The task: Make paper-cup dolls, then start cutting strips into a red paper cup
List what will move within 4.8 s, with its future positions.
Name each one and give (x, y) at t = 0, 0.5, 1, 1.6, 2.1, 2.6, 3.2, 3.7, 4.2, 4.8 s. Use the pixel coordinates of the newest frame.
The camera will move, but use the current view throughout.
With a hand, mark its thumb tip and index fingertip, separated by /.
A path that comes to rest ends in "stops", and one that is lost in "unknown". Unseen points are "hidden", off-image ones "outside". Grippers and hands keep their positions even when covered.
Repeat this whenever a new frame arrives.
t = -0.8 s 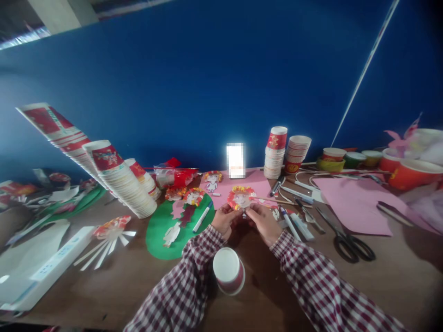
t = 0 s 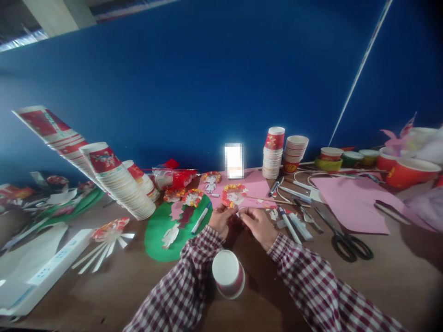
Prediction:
red and yellow fringed paper-cup doll head: (234, 196) (237, 197) (236, 199) (236, 198) (223, 193) (225, 193) (226, 196) (229, 200) (235, 203) (236, 206)
white paper doll body cutout: (238, 213) (242, 213) (242, 215) (242, 214) (243, 218) (243, 218) (243, 218) (244, 223) (249, 239) (252, 237)
left hand: (239, 207)/(235, 203) (241, 207)/(237, 202) (242, 209)/(239, 205) (241, 207)/(238, 205) (232, 202)/(226, 203) (227, 199)/(220, 201) (226, 199)/(220, 198) (231, 204)/(222, 194) (232, 205)/(224, 194) (241, 211)/(238, 201)
right hand: (240, 213)/(241, 219) (244, 206)/(243, 211) (243, 206)/(246, 216) (244, 206)/(244, 212) (249, 202)/(248, 206) (257, 241)/(260, 242) (255, 229)/(252, 227) (255, 230)/(247, 225) (252, 230)/(250, 218) (244, 212)/(243, 210)

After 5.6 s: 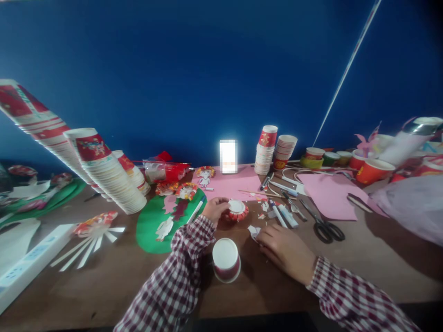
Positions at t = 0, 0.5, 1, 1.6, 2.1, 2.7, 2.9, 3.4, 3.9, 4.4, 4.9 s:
red and yellow fringed paper-cup doll head: (237, 209) (242, 218) (241, 216) (238, 223) (241, 224) stops
white paper doll body cutout: (254, 232) (263, 240) stops
white glue stick: (287, 215) (287, 215) (287, 215) (287, 215) (287, 214) (286, 213) (287, 213) (266, 206) (261, 207) (260, 205) (255, 206)
left hand: (233, 205)/(230, 201) (239, 212)/(239, 212) (235, 227)/(240, 214) (241, 228)/(241, 213) (243, 232)/(246, 221) (245, 233)/(248, 224) (245, 234)/(247, 226) (243, 233)/(246, 226) (245, 234)/(245, 226) stops
right hand: (262, 246)/(258, 244) (292, 221)/(290, 217) (258, 223)/(246, 208) (250, 222)/(246, 215) (263, 215)/(256, 208) (292, 221)/(290, 212) (294, 220)/(290, 214) (271, 204)/(269, 204) (265, 197)/(260, 194) (265, 195)/(262, 196) (259, 202)/(259, 196)

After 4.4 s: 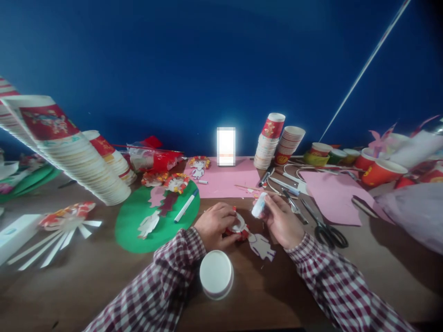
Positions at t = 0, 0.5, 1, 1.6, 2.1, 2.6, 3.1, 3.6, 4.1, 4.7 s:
white glue stick: (260, 206) (254, 206) (246, 210) (241, 215) (241, 214) (242, 214) stops
right hand: (266, 195)/(262, 195) (258, 202)/(258, 195) (249, 213)/(244, 201) (243, 220)/(236, 207) (242, 218)/(235, 209) stops

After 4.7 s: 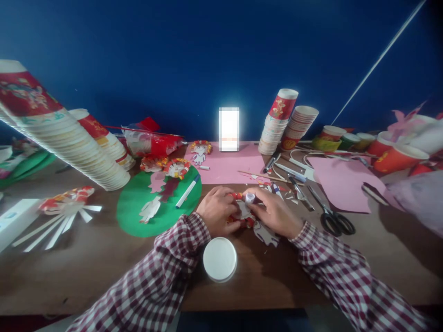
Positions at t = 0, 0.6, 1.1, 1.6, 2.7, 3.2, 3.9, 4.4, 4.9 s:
red and yellow fringed paper-cup doll head: (242, 210) (242, 209) (239, 200) stops
white glue stick: (249, 198) (253, 196) (263, 215) (296, 209) (272, 223) stops
left hand: (243, 223)/(239, 215) (241, 221)/(238, 213) (237, 219)/(250, 220) outside/(304, 315) (308, 306)/(284, 253) (305, 305)/(282, 255) stops
right hand: (250, 204)/(243, 196) (255, 200)/(250, 191) (265, 221)/(258, 208) (295, 211)/(295, 198) (274, 226)/(267, 210) stops

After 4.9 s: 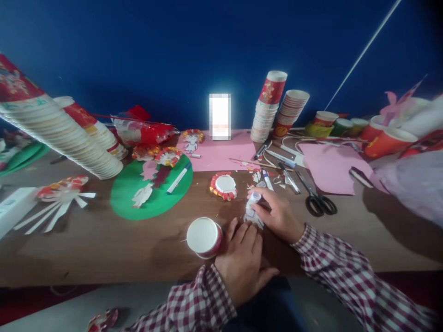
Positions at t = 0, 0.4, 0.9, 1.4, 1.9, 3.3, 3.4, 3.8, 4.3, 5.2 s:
red and yellow fringed paper-cup doll head: (224, 186) (224, 186) (224, 186) (224, 186) (228, 193) (228, 169) (228, 171) (220, 174) (212, 171) (219, 174)
white paper doll body cutout: (253, 218) (253, 220) (255, 220) (267, 200) (250, 173) (246, 174) (244, 176) (243, 175) (232, 187) (231, 190)
white glue stick: (253, 201) (292, 189) (288, 192) stops
left hand: (281, 272)/(264, 232) (277, 271)/(265, 233) (266, 260)/(271, 241) (215, 197)/(212, 187) (226, 185)/(218, 180) (221, 174)/(218, 168) (221, 175)/(214, 161) (220, 170)/(215, 167) (217, 168)/(214, 169) (217, 166)/(217, 170)
right hand: (256, 206)/(250, 195) (293, 194)/(296, 196) (266, 229)/(263, 223) (271, 202)/(267, 203) (251, 171)/(248, 165) (247, 173)/(245, 170) (245, 175)/(244, 173) (245, 173)/(246, 179) (230, 182)/(233, 186) (228, 186)/(229, 182)

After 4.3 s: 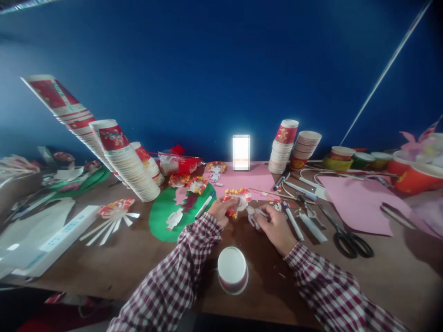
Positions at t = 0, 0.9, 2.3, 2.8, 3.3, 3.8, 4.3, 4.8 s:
red and yellow fringed paper-cup doll head: (237, 201) (243, 204) (245, 203) (245, 204) (246, 203) (247, 203) (248, 201) (248, 195)
right hand: (254, 212)/(256, 215) (252, 215)/(252, 212) (251, 215)/(252, 214) (251, 213)/(252, 211) (252, 213)/(249, 214) (250, 212)/(251, 218) (253, 209)/(249, 207) (251, 204)/(250, 208)

